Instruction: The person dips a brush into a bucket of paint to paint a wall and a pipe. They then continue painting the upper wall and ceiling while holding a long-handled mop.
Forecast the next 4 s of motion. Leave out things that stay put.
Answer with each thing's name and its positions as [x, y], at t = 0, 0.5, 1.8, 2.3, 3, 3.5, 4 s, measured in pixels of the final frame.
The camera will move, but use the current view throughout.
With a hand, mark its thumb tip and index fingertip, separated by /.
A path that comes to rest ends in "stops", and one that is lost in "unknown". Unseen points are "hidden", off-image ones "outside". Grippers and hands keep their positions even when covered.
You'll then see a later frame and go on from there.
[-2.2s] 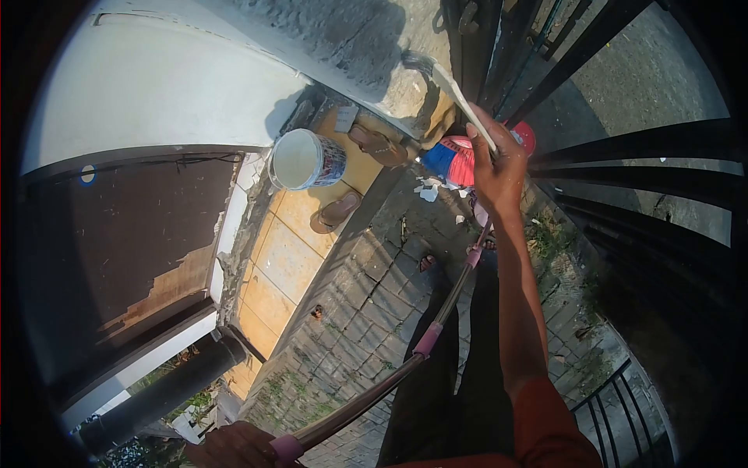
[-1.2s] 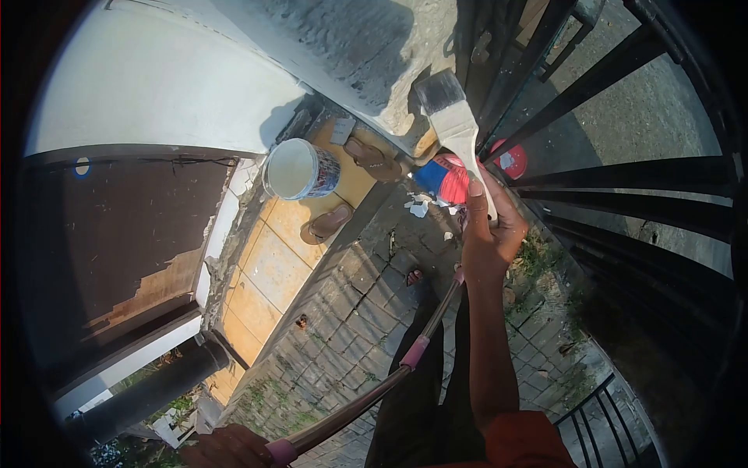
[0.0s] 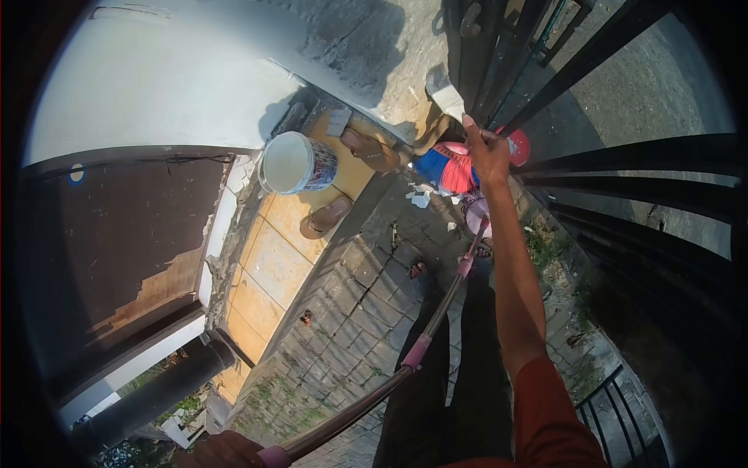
white-handled paintbrush: [451, 103] [457, 90] [445, 117] [429, 125] [411, 156] [434, 93] [455, 82]
long-handled pink mop: [416, 352] [413, 350] [419, 342] [423, 343] [431, 343] [424, 345] [420, 342]
right hand: [465, 120]/[469, 147] [472, 123]/[472, 125] [459, 164]/[464, 143] [449, 163]/[452, 142] [432, 194]/[434, 174] [450, 137]/[453, 118] [470, 107]/[465, 107]

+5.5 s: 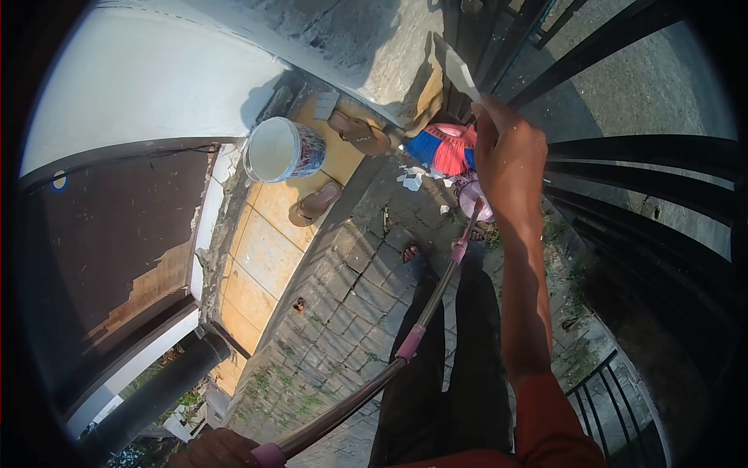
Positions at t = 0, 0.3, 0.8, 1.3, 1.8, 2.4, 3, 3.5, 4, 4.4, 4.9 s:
white-handled paintbrush: [462, 78] [436, 108] [407, 120] [410, 120] [403, 121] [436, 113] [428, 100] [445, 98] [444, 92] [457, 88] [441, 90]
long-handled pink mop: [410, 344] [413, 344] [424, 342] [418, 342] [413, 341] [403, 340] [405, 340] [419, 334] [427, 332] [427, 331] [418, 334]
right hand: [484, 110]/[484, 111] [461, 127]/[462, 124] [426, 152]/[430, 155] [428, 149]/[431, 144] [431, 157]/[431, 144] [459, 144]/[459, 143] [445, 136]/[441, 128] [456, 133]/[463, 117] [451, 125]/[455, 113] [463, 128]/[458, 123] [454, 106]/[438, 117]

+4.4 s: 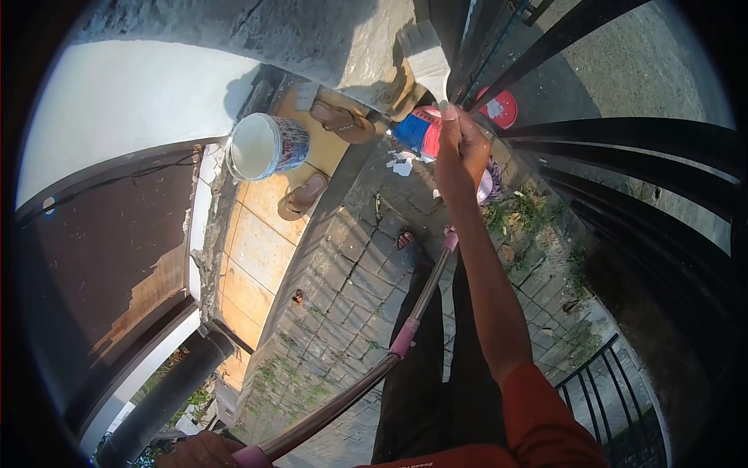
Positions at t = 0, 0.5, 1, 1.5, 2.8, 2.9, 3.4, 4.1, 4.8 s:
white-handled paintbrush: [432, 70] [419, 72] [425, 73] [421, 86] [416, 68] [410, 69] [417, 103] [380, 129] [399, 103]
long-handled pink mop: [404, 338] [398, 339] [399, 342] [396, 345] [387, 353] [387, 352] [399, 357] [336, 394] [302, 462]
right hand: [441, 114]/[436, 108] [434, 89]/[418, 101] [445, 95]/[432, 114] [429, 113]/[430, 124] [428, 81]/[421, 105] [420, 84]/[415, 111] [439, 121]/[442, 151] [400, 137]/[396, 172] [411, 105]/[409, 138]

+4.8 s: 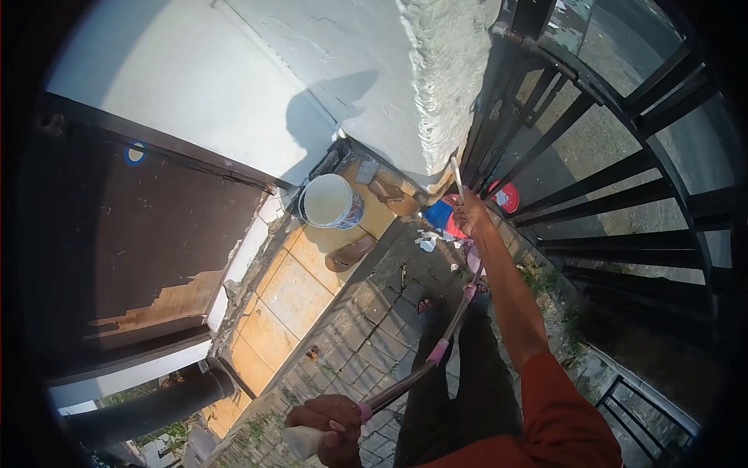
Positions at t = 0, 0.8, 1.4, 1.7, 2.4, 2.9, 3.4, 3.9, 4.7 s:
white-handled paintbrush: [458, 180] [561, 337] [584, 373] [593, 389] [594, 405] [633, 360] [632, 347] [629, 361] [614, 368]
long-handled pink mop: [437, 352] [481, 457] [510, 421] [521, 359] [568, 254] [605, 274] [628, 299] [633, 318] [616, 239]
left hand: [329, 435]/[325, 424] [450, 426]/[435, 431] [512, 397]/[506, 402] [508, 298]/[509, 310] [587, 203]/[574, 221] [627, 238]/[612, 244] [643, 266]/[639, 256] [653, 271]/[643, 281] [638, 177]/[618, 176]
right hand: [464, 183]/[463, 202] [550, 355]/[551, 360] [576, 341]/[570, 345] [580, 403]/[574, 412] [581, 409]/[568, 423] [623, 374]/[612, 390] [623, 360]/[615, 367] [619, 374]/[612, 382] [604, 376]/[596, 386]

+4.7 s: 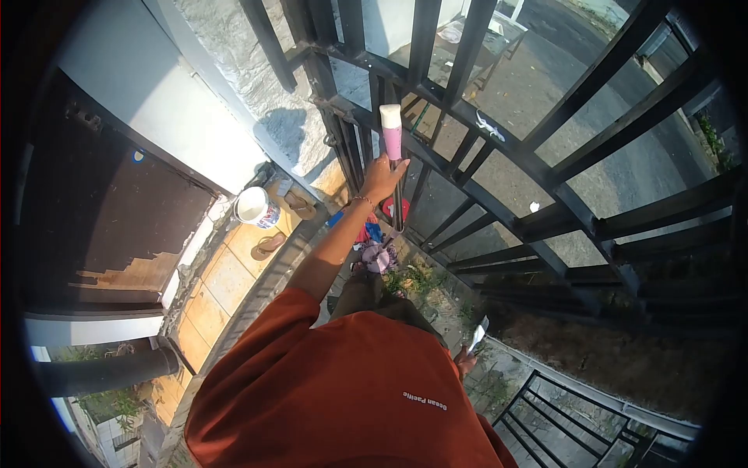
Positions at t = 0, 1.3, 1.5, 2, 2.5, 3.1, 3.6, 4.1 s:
long-handled pink mop: [396, 205] [375, 224] [366, 226] [357, 233] [377, 221] [377, 222] [379, 220] [376, 216]
left hand: [406, 162]/[394, 165] [382, 177]/[372, 189] [359, 166]/[348, 184] [358, 184]/[349, 197] [381, 170]/[372, 179] [386, 174]/[378, 184] [395, 182]/[389, 193] [371, 200]/[372, 193]

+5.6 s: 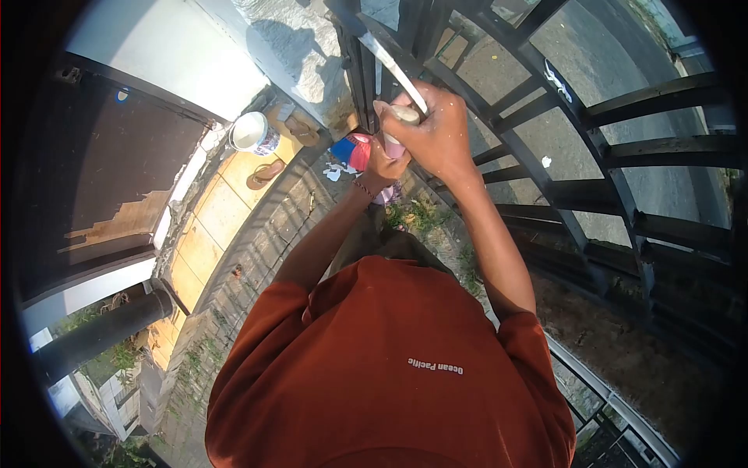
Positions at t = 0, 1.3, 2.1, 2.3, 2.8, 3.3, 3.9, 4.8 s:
white-handled paintbrush: [386, 61] [512, 377] [444, 383] [454, 385] [446, 378] [451, 381] [499, 389] [503, 379]
long-handled pink mop: [389, 164] [505, 255] [520, 281] [521, 265] [549, 272] [578, 315] [592, 310] [589, 304]
left hand: [417, 148]/[412, 124] [520, 263]/[506, 260] [545, 290]/[525, 286] [559, 272]/[532, 268] [572, 289]/[554, 282] [591, 328]/[579, 319] [599, 321]/[594, 315] [596, 316]/[590, 302]
right hand: [380, 114]/[401, 113] [500, 376]/[483, 379] [435, 378]/[418, 380] [444, 379]/[427, 380] [435, 371]/[417, 366] [444, 377]/[428, 371] [490, 387]/[477, 386] [496, 379]/[482, 379]

